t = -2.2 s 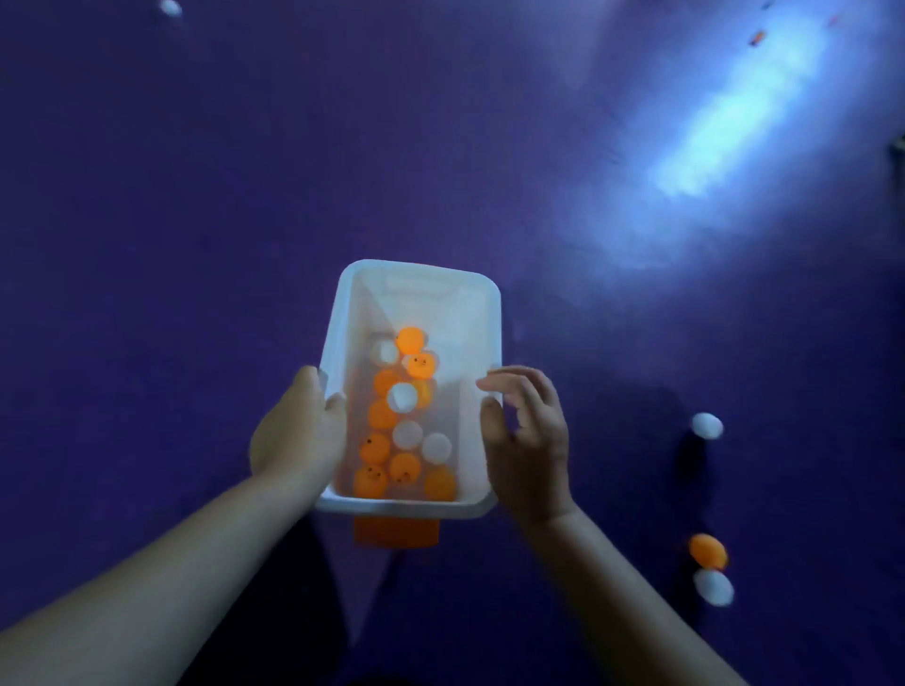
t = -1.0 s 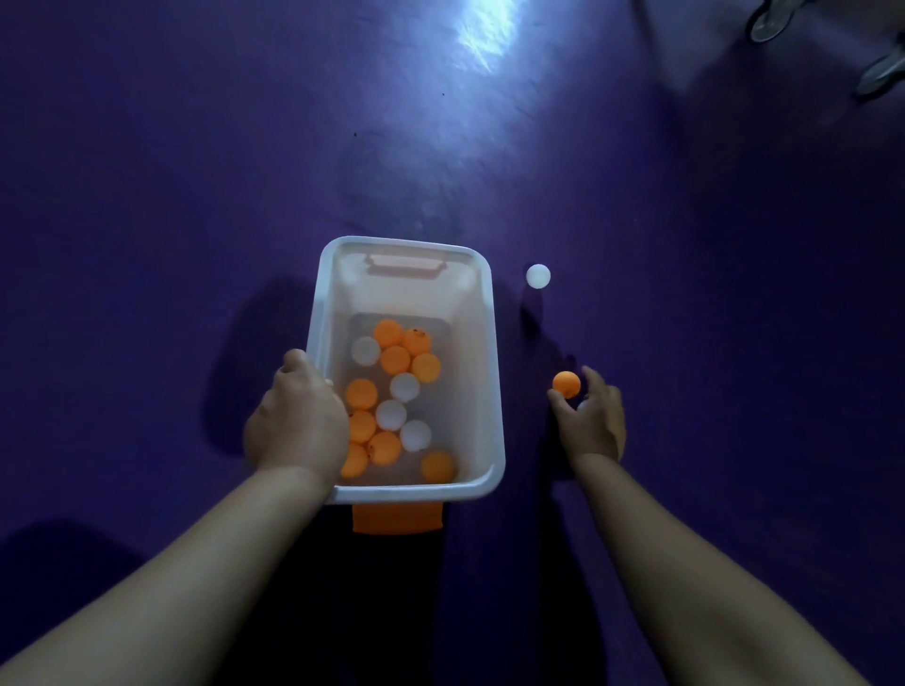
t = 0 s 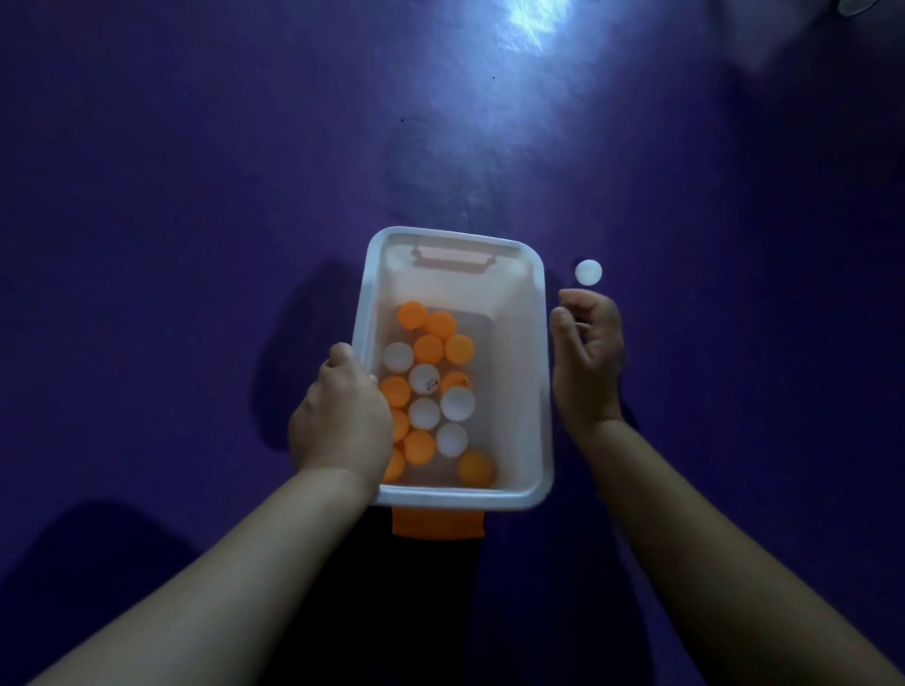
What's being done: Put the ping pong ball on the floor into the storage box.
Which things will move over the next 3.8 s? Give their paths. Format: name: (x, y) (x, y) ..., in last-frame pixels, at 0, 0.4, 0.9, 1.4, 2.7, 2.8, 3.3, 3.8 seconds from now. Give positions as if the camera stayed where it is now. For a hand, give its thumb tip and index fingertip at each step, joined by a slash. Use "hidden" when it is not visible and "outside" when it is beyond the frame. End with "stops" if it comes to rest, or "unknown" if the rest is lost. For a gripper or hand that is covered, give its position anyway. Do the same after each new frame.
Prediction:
translucent storage box with orange latches: (452, 371) (453, 371) (453, 371) (566, 450) (496, 418) (413, 391) outside hidden
white ping pong ball: (457, 403) (468, 402) (464, 403) (551, 463) hidden hidden hidden hidden
orange ping pong ball: (455, 385) (454, 374) (456, 373) (547, 425) (514, 384) (439, 357) outside hidden
white ping pong ball: (588, 272) (587, 268) (584, 260) (498, 520) (480, 529) (410, 506) outside hidden
white ping pong ball: hidden hidden hidden outside (501, 432) (377, 391) outside hidden
left hand: (364, 366)/(352, 365) (364, 364)/(354, 365) (360, 365)/(350, 366) (483, 419)/(468, 423) (406, 401)/(387, 408) (314, 388)/(298, 400) outside unknown
right hand: (560, 308)/(562, 297) (568, 293)/(571, 269) (570, 270)/(587, 238) (672, 495)/(677, 464) (583, 386)/(564, 374) (488, 364)/(487, 347) outside unknown

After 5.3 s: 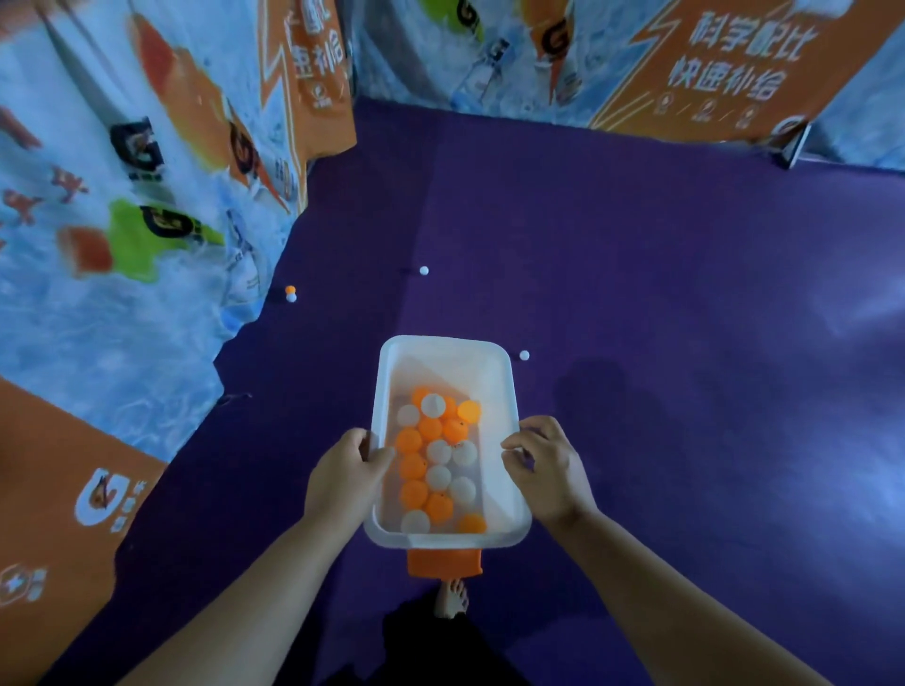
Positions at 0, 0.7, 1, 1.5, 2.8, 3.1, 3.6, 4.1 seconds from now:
translucent storage box with orange latches: (447, 443) (405, 235) (431, 208) (461, 237) (398, 269) (371, 268) (352, 270) (344, 270)
white ping pong ball: (414, 523) (404, 271) (428, 236) (468, 252) (418, 281) (394, 277) (374, 275) hidden
white ping pong ball: (433, 406) (390, 204) (422, 185) (446, 237) (397, 274) (370, 274) (349, 276) (344, 267)
white ping pong ball: (525, 355) (525, 355) (525, 355) (525, 355) (465, 294) (445, 283) (412, 266) (378, 261)
white ping pong ball: (424, 270) (424, 270) (424, 270) (424, 270) (424, 270) (424, 270) (408, 257) (363, 279)
left hand: (388, 447)/(379, 457) (375, 237)/(365, 245) (408, 210)/(399, 213) (453, 244)/(447, 246) (404, 285)/(400, 281) (380, 282)/(375, 279) (365, 281)/(360, 280) (362, 281)/(357, 280)
right hand: (510, 455)/(508, 453) (497, 251)/(488, 252) (518, 234)/(512, 236) (520, 266)/(514, 270) (461, 288)/(459, 289) (422, 272)/(424, 262) (406, 263)/(401, 253) (367, 259)/(362, 252)

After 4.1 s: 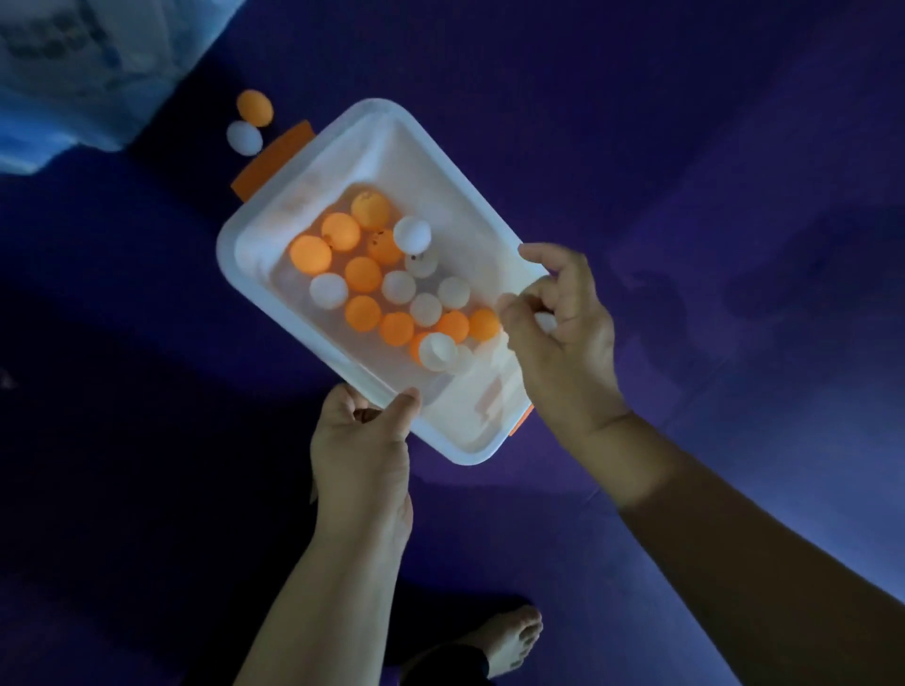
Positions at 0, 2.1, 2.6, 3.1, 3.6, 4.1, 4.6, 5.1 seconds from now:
translucent storage box with orange latches: (389, 280) (75, 251) (336, 220) hidden hidden hidden hidden hidden
white ping pong ball: (412, 235) (75, 213) (364, 152) hidden hidden hidden hidden hidden
orange ping pong ball: (254, 107) (206, 155) (444, 230) hidden hidden hidden hidden hidden
white ping pong ball: (245, 137) (160, 149) (525, 308) hidden hidden hidden hidden hidden
left hand: (422, 386)/(402, 375) (187, 310)/(172, 322) (427, 406)/(382, 419) unknown
right hand: (511, 302)/(516, 251) (117, 160)/(154, 120) (646, 254)/(627, 142) unknown

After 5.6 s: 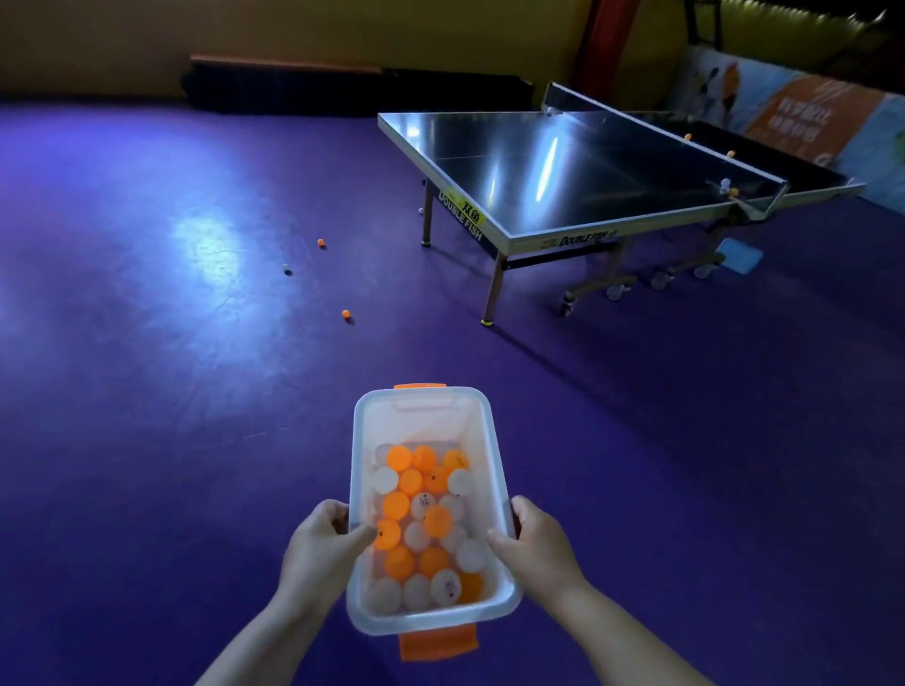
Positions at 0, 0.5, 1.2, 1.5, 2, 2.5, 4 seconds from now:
translucent storage box with orange latches: (430, 509) (379, 323) (259, 208) (254, 191) (245, 160) (256, 142) (296, 136)
orange ping pong ball: (437, 521) (384, 323) (260, 206) (253, 190) (245, 160) (253, 141) (295, 144)
left hand: (376, 524)/(365, 524) (347, 330)/(340, 328) (230, 206)/(224, 206) (227, 190)/(223, 190) (222, 158)/(220, 157) (233, 138)/(230, 136) (289, 136)/(289, 136)
right hand: (490, 535)/(504, 539) (417, 327)/(423, 328) (289, 212)/(293, 212) (280, 194)/(283, 194) (269, 167)/(271, 168) (271, 149)/(276, 153) (288, 151)/(287, 153)

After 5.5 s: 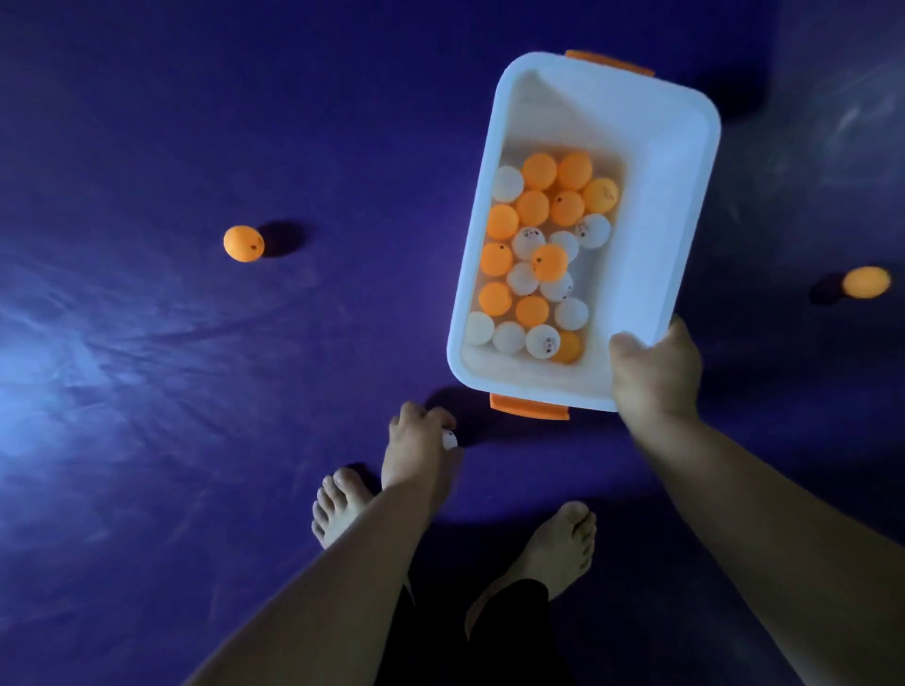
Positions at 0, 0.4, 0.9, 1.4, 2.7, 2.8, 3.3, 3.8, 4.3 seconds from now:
translucent storage box with orange latches: (583, 233) (582, 238) (581, 241) (576, 244) (548, 153) (532, 23) hidden hidden hidden
orange ping pong ball: (549, 262) (548, 257) (551, 259) hidden (524, 124) outside hidden hidden hidden
white ping pong ball: (448, 440) (480, 397) (534, 325) (614, 218) outside hidden hidden hidden hidden
orange ping pong ball: (243, 243) (243, 243) (420, 146) hidden outside outside hidden hidden hidden
orange ping pong ball: (865, 281) (865, 281) (865, 281) (865, 281) (568, 204) (569, 138) hidden hidden hidden
left hand: (448, 442)/(449, 420) (264, 274)/(226, 234) (445, 142)/(409, 121) (634, 243)/(624, 226) (330, 132)/(325, 149) outside unknown
right hand: (627, 335)/(632, 322) (621, 332)/(631, 318) (625, 331)/(637, 314) (877, 286)/(851, 307) (814, 79)/(806, 67) outside unknown

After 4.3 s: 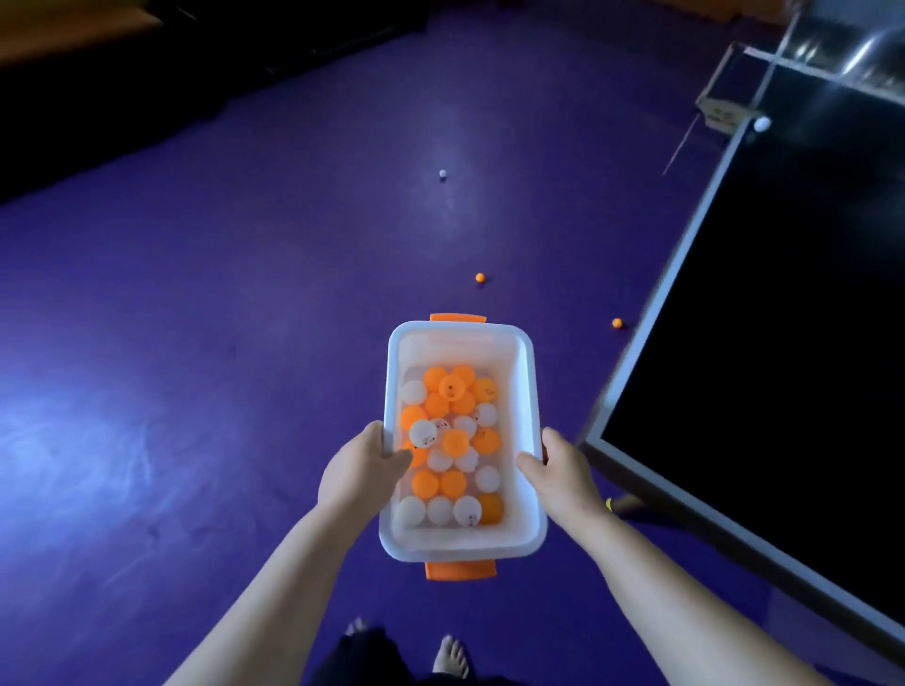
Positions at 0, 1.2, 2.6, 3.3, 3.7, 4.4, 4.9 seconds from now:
translucent storage box with orange latches: (462, 441) (531, 192) (535, 299) (540, 329) (555, 306) (556, 312) (567, 308)
orange ping pong ball: (454, 443) (528, 165) (540, 287) (541, 323) (555, 288) hidden hidden
white ping pong ball: (423, 433) (515, 155) (534, 281) (532, 313) (549, 283) (544, 283) hidden
orange ping pong ball: (451, 386) (542, 140) (550, 277) (555, 307) (561, 278) (556, 276) hidden
orange ping pong ball: (485, 441) (542, 207) (542, 308) (550, 340) (561, 311) hidden hidden
white ping pong ball: (519, 401) (519, 401) (519, 401) hidden hidden (567, 286) hidden
orange ping pong ball: (618, 322) (618, 322) (618, 322) (618, 322) (613, 324) (554, 289) hidden
left hand: (401, 450)/(382, 457) (499, 154)/(494, 155) (525, 283)/(526, 280) (507, 342)/(511, 341) (542, 285)/(542, 283) (543, 284)/(537, 284) (480, 284)/(486, 280)
right hand: (522, 456)/(543, 469) (560, 187)/(564, 193) (529, 377)/(527, 383) (579, 338)/(575, 342) (598, 321)/(608, 314) (559, 282)/(573, 272) (545, 268)/(552, 258)

